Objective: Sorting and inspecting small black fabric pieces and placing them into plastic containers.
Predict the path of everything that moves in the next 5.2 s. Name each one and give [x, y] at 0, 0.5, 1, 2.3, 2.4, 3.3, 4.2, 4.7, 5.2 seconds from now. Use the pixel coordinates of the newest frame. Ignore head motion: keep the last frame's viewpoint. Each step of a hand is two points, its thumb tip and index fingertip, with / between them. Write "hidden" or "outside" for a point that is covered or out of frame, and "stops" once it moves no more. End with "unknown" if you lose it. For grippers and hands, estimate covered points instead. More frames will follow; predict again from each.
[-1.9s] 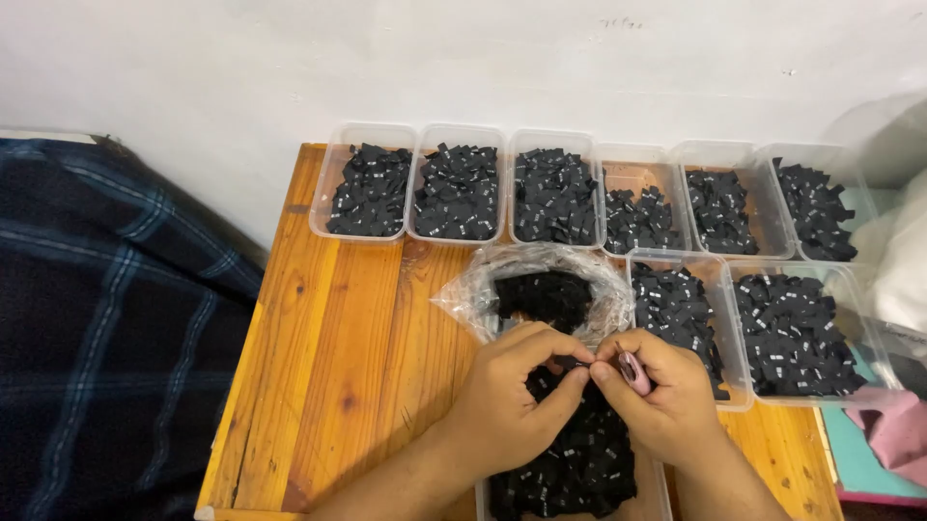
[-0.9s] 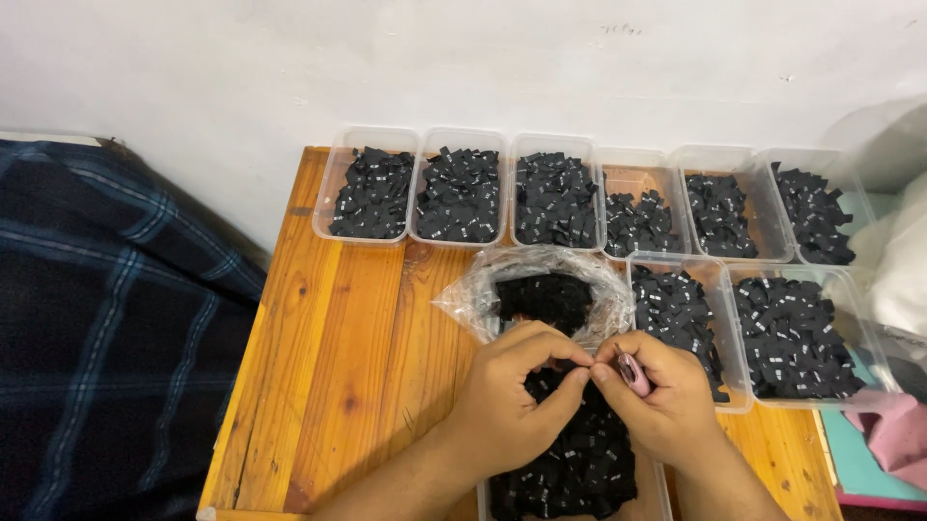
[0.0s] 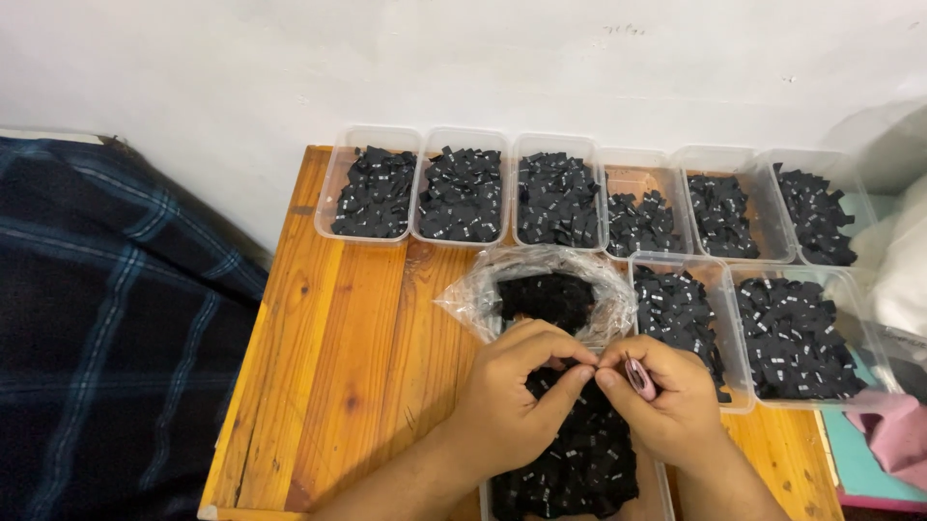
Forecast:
pink thread snips: [639, 376] [641, 370] [625, 374] [614, 380] [615, 381] [623, 370] [611, 368] [602, 363] [587, 354]
small black fabric label: [595, 366] [593, 364] [576, 347] [580, 356] [581, 356] [575, 348] [583, 354] [575, 348] [560, 337]
left hand: [590, 366]/[595, 362] [585, 366]/[596, 358] [565, 345]/[574, 334] [573, 352]/[578, 348] [574, 353]/[579, 349] [568, 348]/[570, 343] [580, 359]/[581, 353] [575, 355]/[572, 355] [562, 342]/[560, 350]
right hand: [604, 371]/[603, 373] [607, 368]/[606, 364] [600, 393]/[592, 355] [591, 393]/[581, 357] [591, 393]/[582, 357] [603, 379]/[590, 355] [602, 376]/[583, 353] [593, 367]/[574, 359] [579, 352]/[578, 374]

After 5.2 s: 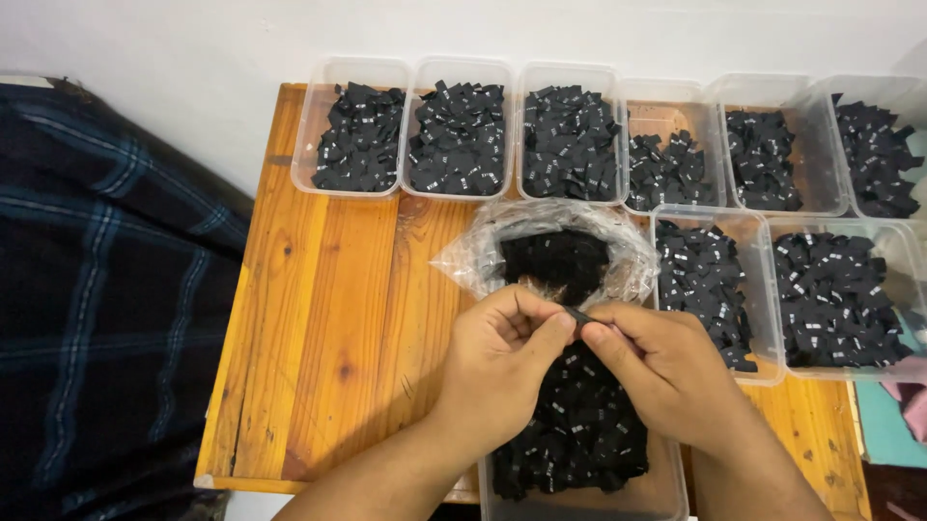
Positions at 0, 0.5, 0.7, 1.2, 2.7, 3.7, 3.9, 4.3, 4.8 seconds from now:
left hand: [571, 318]/[569, 326] [575, 319]/[580, 309] [576, 322]/[580, 315] [578, 323]/[582, 319] [568, 316]/[570, 307] [564, 318]/[569, 320] stops
right hand: [591, 326]/[588, 349] [602, 334]/[584, 325] [605, 336]/[592, 331] [604, 334]/[598, 347] [618, 347]/[600, 320] [611, 353]/[592, 329] [613, 353]/[596, 336] [614, 352]/[602, 343] [613, 350]/[605, 345]

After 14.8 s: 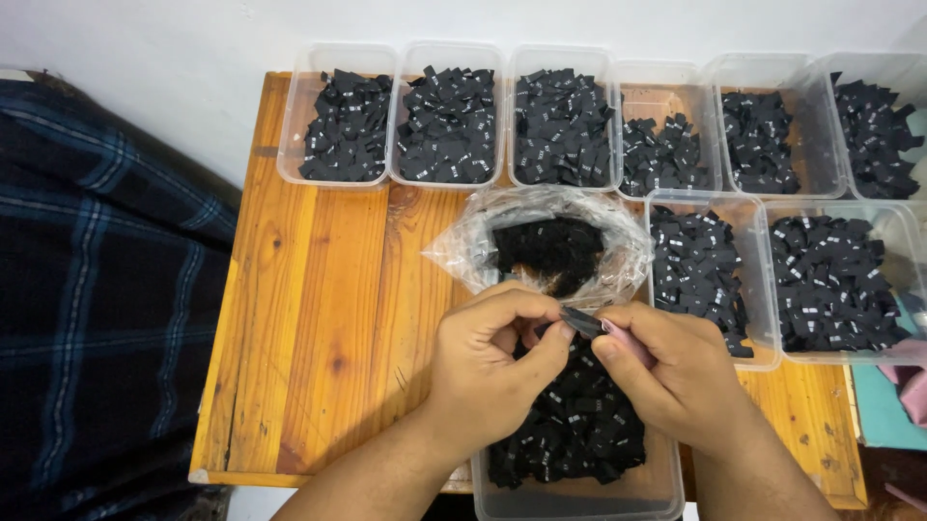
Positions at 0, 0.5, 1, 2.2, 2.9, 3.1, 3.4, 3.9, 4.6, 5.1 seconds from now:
pink thread snips: [608, 330] [629, 316] [668, 308] [779, 315] [865, 360] [827, 370] [750, 351] [670, 350] [654, 351] [613, 366]
small black fabric label: [565, 317] [571, 301] [549, 287] hidden hidden hidden hidden hidden hidden hidden
small black fabric label: hidden hidden hidden hidden hidden hidden hidden hidden [564, 382] [556, 364]
left hand: [571, 325]/[571, 328] [559, 309]/[572, 294] [541, 299]/[547, 282] [643, 371]/[648, 350] outside/[572, 482] [573, 488]/[555, 464] [548, 389]/[561, 389] [528, 373]/[524, 391] [563, 391]/[563, 386] [581, 370]/[573, 357]
right hand: [603, 339]/[591, 330] [614, 340]/[606, 302] [637, 320]/[629, 289] [737, 291]/[721, 286] [825, 334]/[892, 296] [782, 346]/[817, 307] [703, 336]/[678, 304] [630, 340]/[611, 314] [623, 338]/[601, 314] [554, 374]/[576, 341]

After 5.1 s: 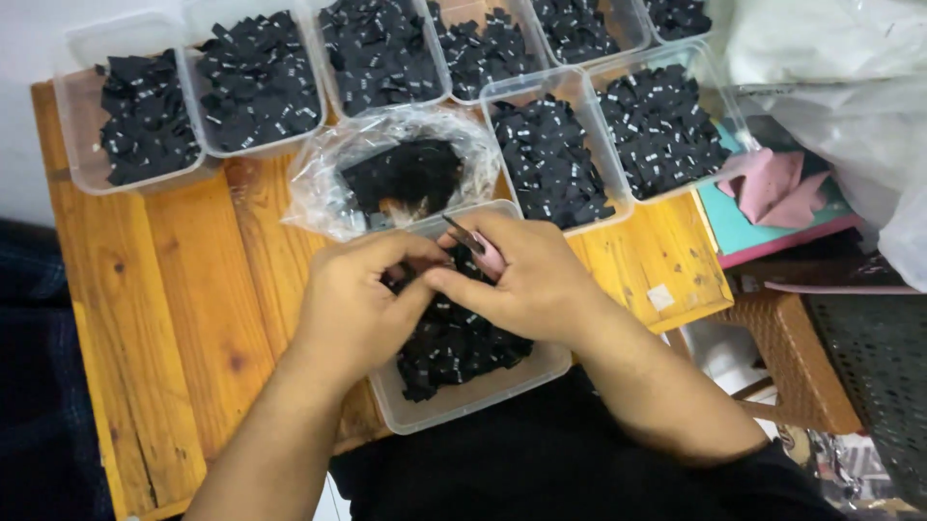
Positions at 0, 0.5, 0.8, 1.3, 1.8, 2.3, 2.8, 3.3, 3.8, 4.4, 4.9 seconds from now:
pink thread snips: [482, 250] [489, 244] [496, 242] [506, 239] [515, 216] [457, 230] [455, 236] [456, 240] [463, 241] [462, 241] [456, 239]
small black fabric label: [432, 268] [440, 246] [442, 244] [440, 240] [430, 217] [412, 221] [414, 227] stops
left hand: [455, 264]/[446, 255] [441, 261]/[433, 236] [429, 257]/[423, 230] [429, 254]/[432, 231] [418, 229]/[423, 215] [405, 219]/[410, 210] [413, 231]/[415, 222] [409, 234]/[415, 230] [411, 238]/[418, 237] stops
right hand: [432, 277]/[445, 240] [451, 248]/[451, 238] [472, 247]/[457, 239] [468, 243]/[465, 239] [473, 227]/[470, 212] [450, 236]/[440, 240] [452, 239]/[445, 246] [449, 244]/[449, 253] [469, 249]/[465, 266] [468, 248]/[467, 271] [458, 253]/[487, 272]

